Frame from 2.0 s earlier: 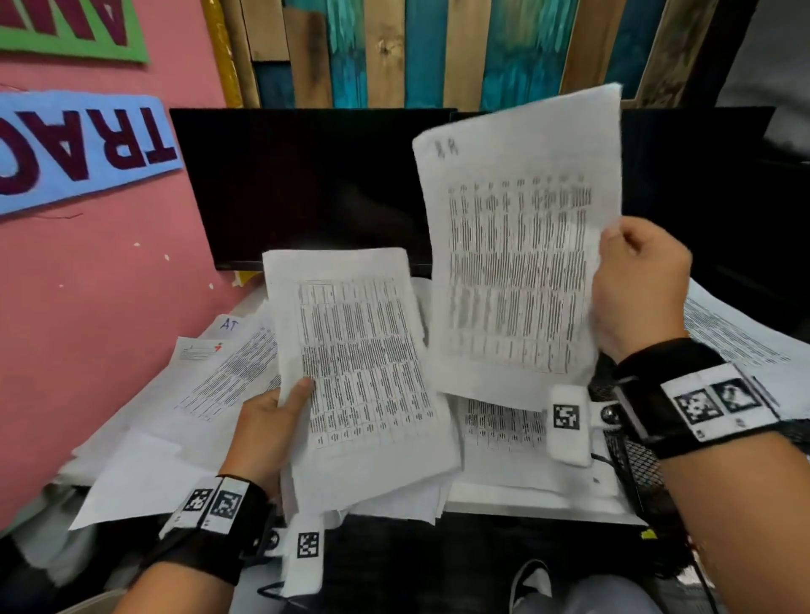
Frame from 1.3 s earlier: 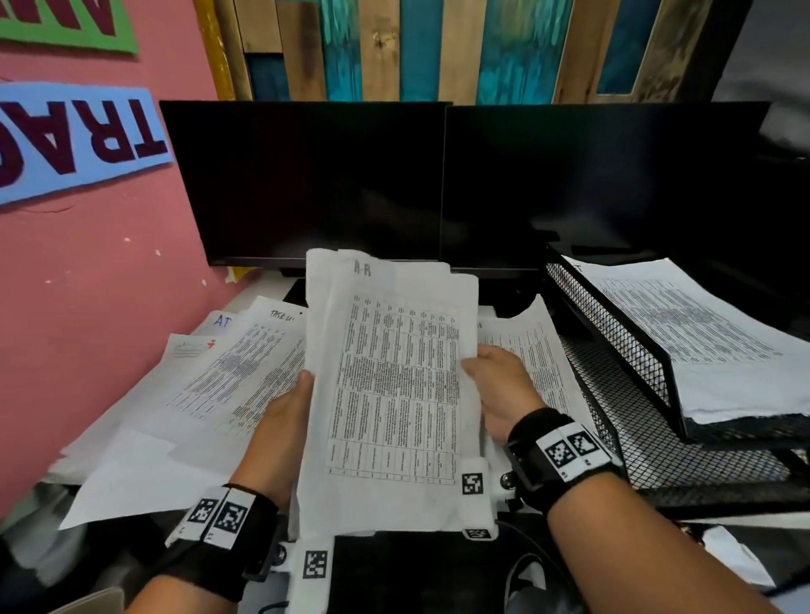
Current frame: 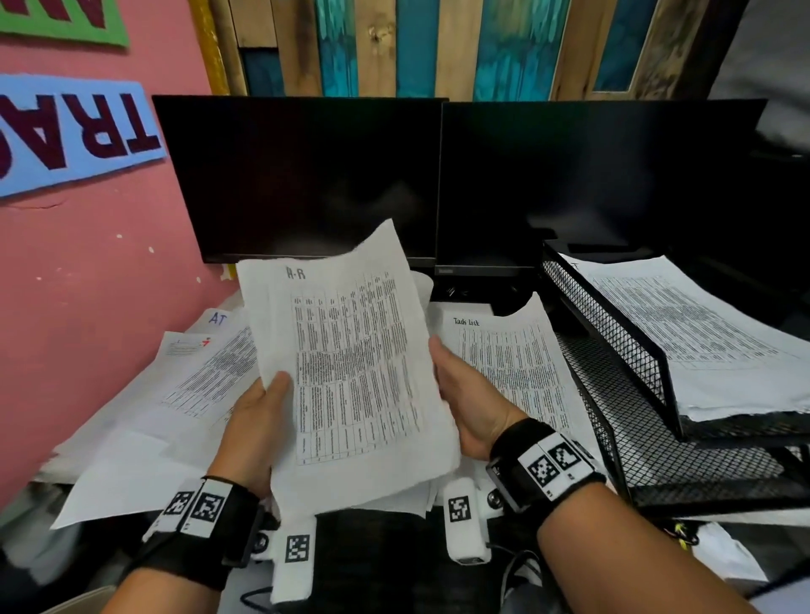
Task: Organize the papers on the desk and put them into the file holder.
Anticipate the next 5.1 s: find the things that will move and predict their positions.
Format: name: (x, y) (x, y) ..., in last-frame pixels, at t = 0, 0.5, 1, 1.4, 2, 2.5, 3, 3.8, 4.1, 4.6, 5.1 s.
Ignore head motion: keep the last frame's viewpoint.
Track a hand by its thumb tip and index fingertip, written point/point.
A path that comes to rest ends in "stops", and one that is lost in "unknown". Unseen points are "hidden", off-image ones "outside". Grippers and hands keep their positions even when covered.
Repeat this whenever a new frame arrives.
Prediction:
stack of printed papers: (352, 377) (333, 378) (345, 391) (347, 397) (347, 402) (348, 405) (347, 404) (347, 415) (342, 410) (340, 413) (330, 407)
printed sheet marked H-R: (354, 370) (340, 368) (357, 389) (359, 394) (357, 399) (357, 401) (354, 402) (356, 410) (351, 405) (346, 405) (280, 317)
printed sheet marked Task list: (513, 373) (513, 373) (499, 393) (494, 397) (485, 403) (485, 401) (483, 404) (480, 401) (477, 392) (478, 233) (356, 368)
left hand: (284, 373)/(303, 382) (276, 374)/(289, 380) (285, 377)/(301, 373) (286, 386)/(302, 382) (286, 391)/(305, 388) (287, 392)/(305, 387) (284, 392)/(301, 388) (284, 399)/(294, 399) (275, 399)/(287, 396) (275, 399)/(290, 395) (259, 369)/(283, 380)
right hand: (428, 337)/(391, 341) (416, 349)/(393, 378) (522, 356)/(522, 370) (519, 345)/(526, 358) (476, 383)/(490, 359) (493, 363)/(509, 364) (497, 357)/(507, 366) (512, 352)/(520, 347) (517, 371)/(525, 364) (532, 221)/(526, 213) (414, 366)/(403, 343)

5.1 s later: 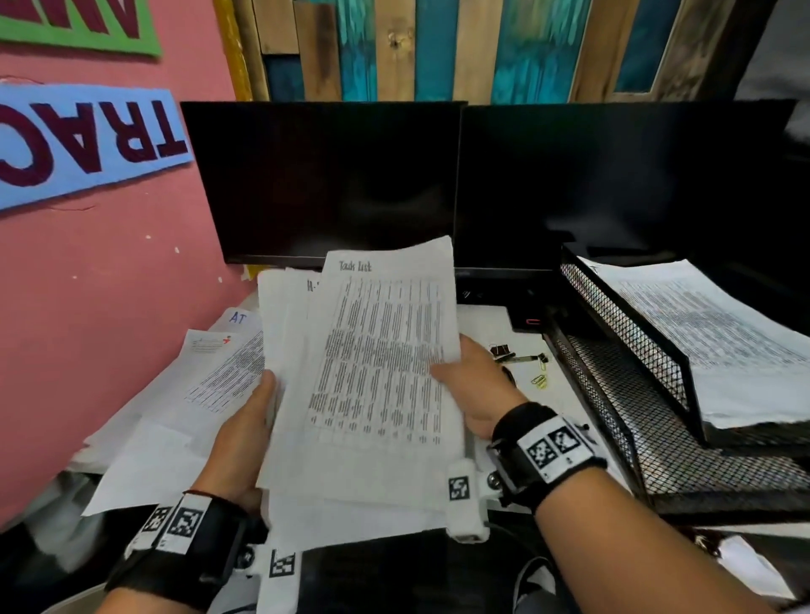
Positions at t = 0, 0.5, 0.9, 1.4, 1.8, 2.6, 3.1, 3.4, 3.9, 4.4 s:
stack of printed papers: (348, 405) (344, 418) (343, 415) (342, 409) (350, 400) (397, 401) (397, 258) (400, 329) (395, 331) (309, 273)
printed sheet marked Task list: (377, 367) (356, 393) (355, 390) (355, 381) (368, 374) hidden hidden hidden hidden hidden
printed sheet marked I.T: hidden (448, 399) (448, 399) (447, 395) (488, 372) (421, 356) (404, 258) (399, 334) (393, 340) (308, 274)
left hand: (280, 367)/(302, 378) (292, 420)/(305, 419) (294, 419)/(307, 417) (291, 413)/(304, 404) (302, 404)/(313, 392) (326, 382)/(340, 373) (320, 321)/(321, 308) (334, 349)/(316, 302) (341, 313)/(342, 300) (309, 337)/(313, 336)
right hand: (431, 367)/(420, 344) (487, 372)/(491, 364) (477, 376)/(478, 365) (460, 382)/(466, 365) (520, 306)/(520, 313) (498, 344)/(493, 346) (486, 269)/(486, 223) (463, 311)/(480, 273) (469, 303)/(461, 282) (435, 354)/(460, 337)

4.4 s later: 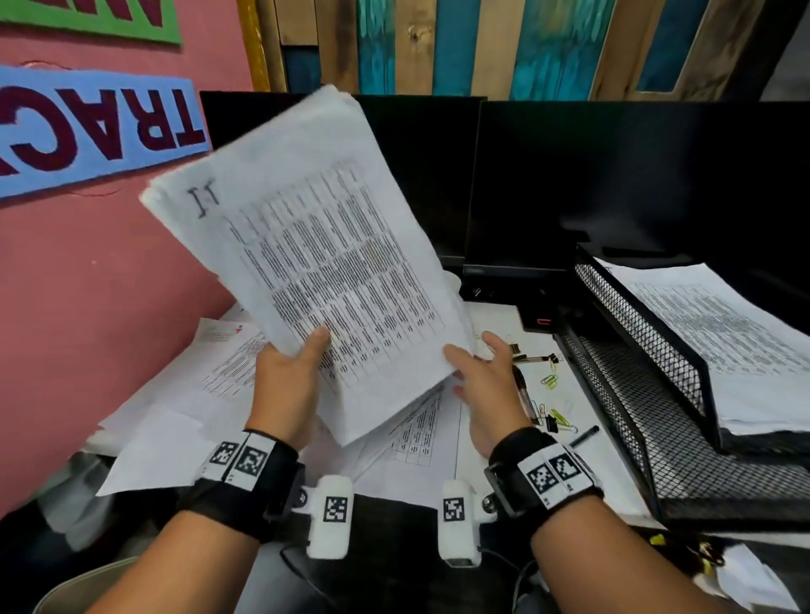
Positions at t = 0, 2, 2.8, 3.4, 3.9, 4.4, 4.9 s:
stack of printed papers: (323, 266) (695, 330) stops
printed sheet marked I.T: (323, 266) (695, 328) stops
second bunch of printed papers: hidden (429, 416) (429, 416) (489, 353) (490, 360) (452, 400) (443, 399)
printed sheet marked Admin: hidden (330, 383) (330, 383) (330, 383) (331, 378) (412, 314) (449, 370)
left hand: (323, 329)/(327, 328) (352, 410)/(355, 421) (338, 427)/(336, 429) (377, 461)/(359, 408) (314, 421)/(334, 418) (422, 375)/(442, 364) (415, 399)/(420, 391)
right hand: (447, 350)/(472, 334) outside (450, 387)/(460, 377) (548, 327)/(543, 324) (562, 370)/(544, 349) (491, 390)/(478, 353) (499, 393)/(481, 368)

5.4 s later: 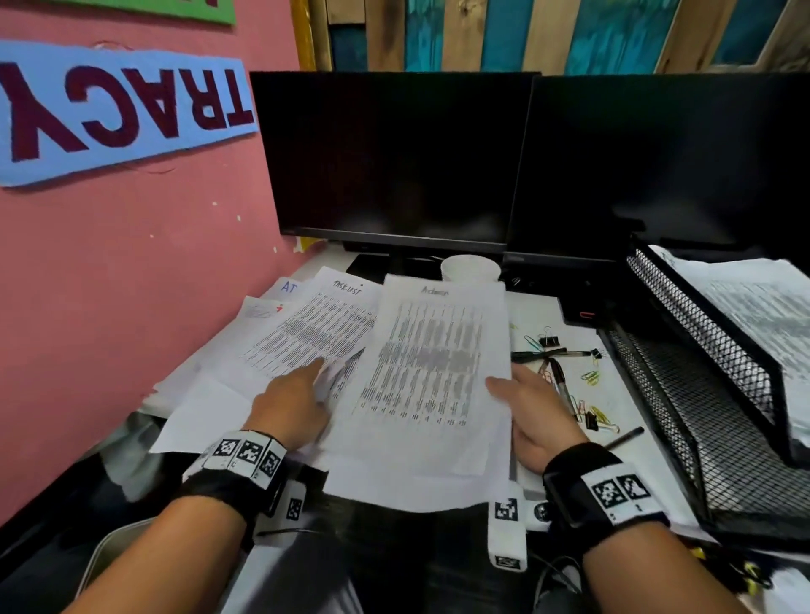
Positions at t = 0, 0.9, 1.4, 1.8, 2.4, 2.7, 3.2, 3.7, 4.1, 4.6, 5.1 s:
second bunch of printed papers: (428, 386) (431, 387) (458, 381) (457, 385) (437, 385) (442, 384) (482, 377) (485, 383) (486, 383) (482, 385) (491, 370)
printed sheet marked TASK LIST: (310, 339) (321, 352) (449, 361) (456, 379) (434, 378) (440, 378) hidden hidden hidden hidden hidden
white sheet with red heading: (225, 386) (225, 386) (225, 386) (225, 386) (257, 365) (313, 337) (488, 365) (490, 376) (491, 376) (487, 383) hidden
printed sheet marked Admin: hidden hidden (359, 352) (359, 352) (359, 352) (359, 352) (359, 352) (359, 352) (325, 352) (348, 331) (509, 348)
left hand: (321, 405)/(321, 361) (290, 341)/(298, 346) (449, 419)/(482, 417) (405, 425)/(428, 384) (297, 403)/(301, 389) (334, 350)/(329, 375) (524, 432)/(520, 398) (372, 419)/(366, 366) (358, 407)/(366, 377) (329, 350)/(345, 331) (537, 418)/(543, 407)
right hand: (487, 389)/(478, 367) (495, 406)/(479, 384) (511, 385)/(493, 374) (500, 391)/(483, 370) (484, 387)/(469, 366) (489, 390)/(473, 369) (515, 378)/(503, 365) (548, 392)/(528, 367) (544, 391)/(523, 368) (541, 397)/(522, 370) (554, 353)/(524, 364)

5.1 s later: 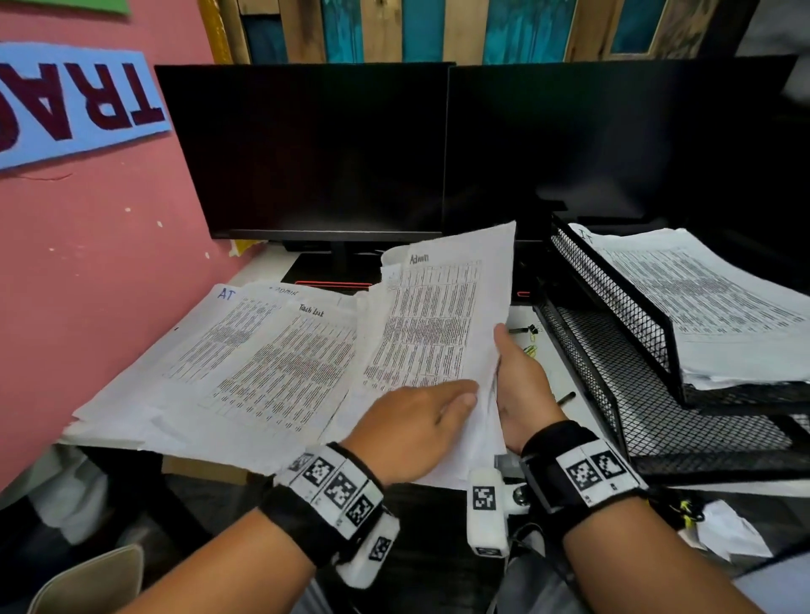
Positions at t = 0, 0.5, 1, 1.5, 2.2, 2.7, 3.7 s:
second bunch of printed papers: (430, 354) (451, 362) (443, 362) (444, 350) (419, 321) (376, 237) (400, 309)
white sheet with red heading: hidden hidden hidden hidden (428, 230) (371, 181) (403, 212)
printed sheet marked Admin: (428, 329) (453, 347) (441, 347) (438, 335) (413, 323) (363, 287) (388, 314)
left hand: (471, 395)/(479, 383) (345, 403)/(344, 384) (329, 418)/(318, 384) (324, 415)/(318, 385) (351, 393)/(350, 374) (327, 290)/(320, 304) (362, 317)/(358, 294)
right hand: (487, 332)/(461, 345) (500, 374)/(488, 349) (493, 374)/(479, 352) (496, 367)/(482, 343) (491, 352)/(477, 320) (458, 288)/(455, 255) (451, 313)/(464, 281)

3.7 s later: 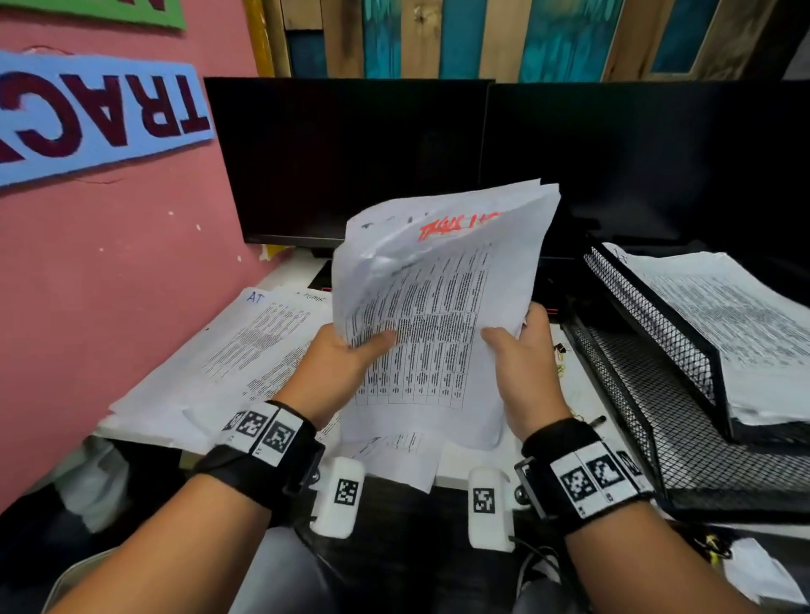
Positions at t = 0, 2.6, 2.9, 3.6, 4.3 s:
second bunch of printed papers: (430, 323) (661, 422) (656, 390) stops
printed sheet marked Admin: (424, 329) (656, 403) (649, 382) stops
printed sheet marked Task list: (278, 373) (278, 373) (278, 373) (317, 373) (440, 353)
right hand: (485, 330)/(499, 299) (794, 463)/(800, 451) (676, 422)/(675, 411) (449, 382)/(450, 369) (471, 368)/(459, 352)

